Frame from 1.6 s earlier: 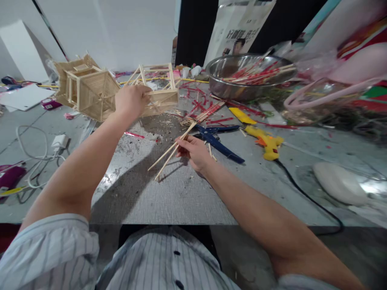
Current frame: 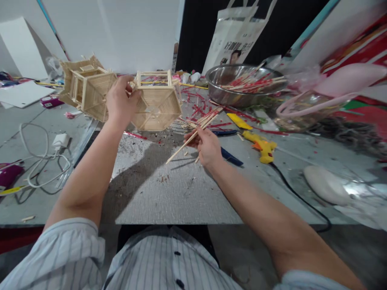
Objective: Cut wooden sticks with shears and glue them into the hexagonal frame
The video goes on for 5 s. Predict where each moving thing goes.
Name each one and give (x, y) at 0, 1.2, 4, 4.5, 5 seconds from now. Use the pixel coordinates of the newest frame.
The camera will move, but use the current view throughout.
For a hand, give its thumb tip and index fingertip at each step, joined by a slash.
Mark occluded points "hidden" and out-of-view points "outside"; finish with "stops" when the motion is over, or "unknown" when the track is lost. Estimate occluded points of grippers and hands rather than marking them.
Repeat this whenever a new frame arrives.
long wooden stick: (189, 141) (181, 135) (207, 79) (208, 80) (213, 97)
long wooden stick: (198, 130) hidden (206, 79) (204, 88) (215, 100)
left hand: (139, 92)/(136, 78) (145, 94)/(147, 91) (153, 99)/(155, 99) (152, 101)/(155, 99) (148, 112)/(153, 106)
right hand: (195, 126)/(193, 132) (185, 139)/(185, 139) (182, 92)/(187, 96) (186, 92)/(188, 96) unknown

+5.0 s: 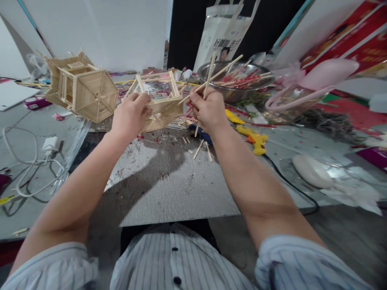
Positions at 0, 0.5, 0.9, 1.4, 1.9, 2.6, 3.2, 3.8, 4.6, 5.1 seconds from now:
open hexagonal wooden frame: (157, 101) (157, 116) (154, 103) (151, 105) (148, 111) stops
blue shears: (202, 133) (202, 133) (202, 133) (202, 133) (202, 133) (202, 133) (202, 133) (202, 133) (213, 119) (231, 100)
long wooden stick: (209, 93) (217, 112) (214, 116) (201, 124) (200, 125) (201, 128) (171, 116) (181, 124) (180, 121) (183, 117)
long wooden stick: (214, 96) (241, 110) (246, 110) (229, 119) (226, 121) (206, 134) (203, 115) (175, 127) stops
left hand: (145, 111)/(149, 104) (148, 136)/(151, 133) (147, 125)/(148, 123) (145, 127)/(147, 123) (141, 135)/(138, 131) (179, 144)/(177, 155) (160, 134)/(160, 143) (166, 139)/(164, 146) stops

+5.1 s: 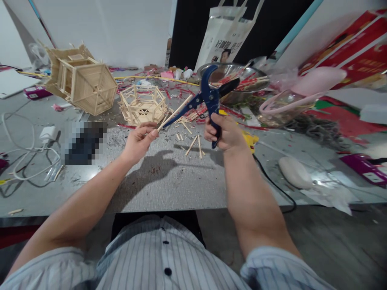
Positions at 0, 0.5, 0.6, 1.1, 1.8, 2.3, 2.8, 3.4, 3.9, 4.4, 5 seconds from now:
blue shears: (208, 97) (192, 110) (190, 114) (199, 110) (165, 133) stops
long wooden stick: (174, 114) (181, 122) (184, 127) (168, 113) (171, 113) (175, 116) stops
left hand: (158, 131)/(158, 139) (166, 137)/(161, 144) (169, 141)/(164, 147) (156, 130)/(155, 138) (154, 129)/(152, 137) (155, 132)/(150, 141) (158, 131)/(151, 141) (156, 132)/(151, 141) (154, 132)/(156, 136) (160, 133)/(154, 141) (158, 132)/(153, 141)
right hand: (208, 114)/(208, 122) (189, 125)/(188, 127) (186, 128)/(182, 127) (185, 128)/(185, 127) (172, 147)/(166, 131) (170, 150)/(166, 132) (171, 150)/(166, 134) (170, 149)/(166, 137) (171, 148)/(166, 135) (172, 148)/(168, 131) (172, 149)/(167, 137)

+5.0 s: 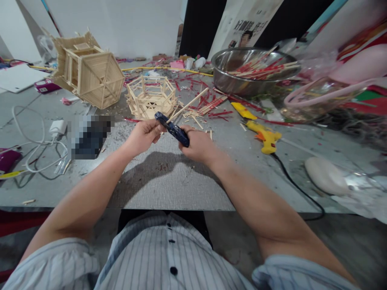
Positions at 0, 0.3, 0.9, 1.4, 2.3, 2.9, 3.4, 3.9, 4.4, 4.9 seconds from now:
blue shears: (172, 129) (173, 128) (173, 128) (173, 128) (186, 130) (193, 124) stops
long wooden stick: (186, 106) (187, 105) (190, 105) (187, 105) (180, 108) (172, 133) (173, 137) (174, 134) (167, 133) (159, 138)
left hand: (167, 126)/(161, 136) (163, 127)/(160, 132) (170, 125)/(164, 135) (169, 125)/(161, 134) (160, 125)/(160, 132) (165, 136)/(164, 139) (168, 138)/(167, 144) (167, 138)/(169, 143) (168, 136)/(168, 142) (164, 131)/(164, 131)
right hand: (180, 144)/(175, 131) (180, 143)/(177, 131) (181, 143)/(177, 127) (181, 143)/(177, 131) (184, 140)/(195, 123) (175, 135)/(173, 132) (173, 137)/(178, 138) (175, 134)/(180, 139) (178, 139)/(179, 143) (185, 134)/(183, 133)

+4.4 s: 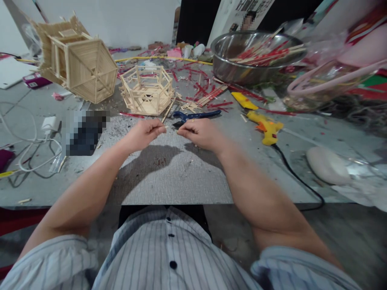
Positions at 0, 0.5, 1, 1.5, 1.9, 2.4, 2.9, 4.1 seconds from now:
blue shears: (190, 116) (190, 116) (191, 120) (222, 69) (213, 79) (224, 91) (227, 92) (175, 121)
long wooden stick: (163, 127) (155, 132) (156, 129) (158, 114) (161, 115) (167, 125) (168, 130) (161, 119)
short wooden stick piece: (180, 132) (175, 141) stops
left hand: (165, 131)/(164, 136) (160, 125)/(160, 125) (160, 125)/(159, 127) (156, 118)/(156, 123) (159, 118)/(158, 126) (168, 126)/(164, 133) (167, 132)/(164, 138) (160, 122)/(159, 124)
right hand: (175, 133)/(176, 137) (182, 128)/(180, 127) (193, 130)/(197, 127) (204, 97)/(208, 91) (199, 107)/(193, 105) (192, 123)/(173, 111) (200, 115)/(186, 108) (182, 135)/(178, 116)

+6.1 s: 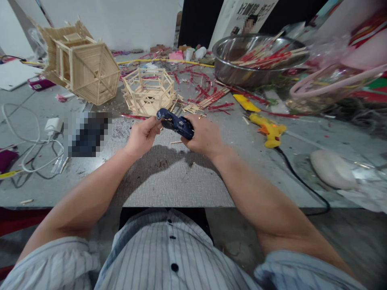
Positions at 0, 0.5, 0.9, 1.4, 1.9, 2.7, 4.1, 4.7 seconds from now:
blue shears: (176, 124) (176, 123) (176, 123) (175, 123) (183, 114) (198, 120) (204, 123) (204, 123)
long wooden stick: (164, 120) (162, 122) (163, 122) (163, 121) (165, 115) (159, 135) (168, 138) (169, 139)
left hand: (162, 125)/(156, 135) (163, 124)/(160, 134) (164, 122)/(164, 129) (163, 122)/(164, 127) (166, 126)/(164, 129) (167, 130)/(166, 128) (171, 133)/(173, 129) (173, 134)/(179, 127)
right hand: (182, 138)/(179, 121) (181, 137)/(178, 124) (182, 137)/(180, 127) (181, 137)/(181, 128) (185, 129)/(187, 121) (191, 127)/(208, 119) (166, 136)/(170, 137) (166, 135)/(170, 135)

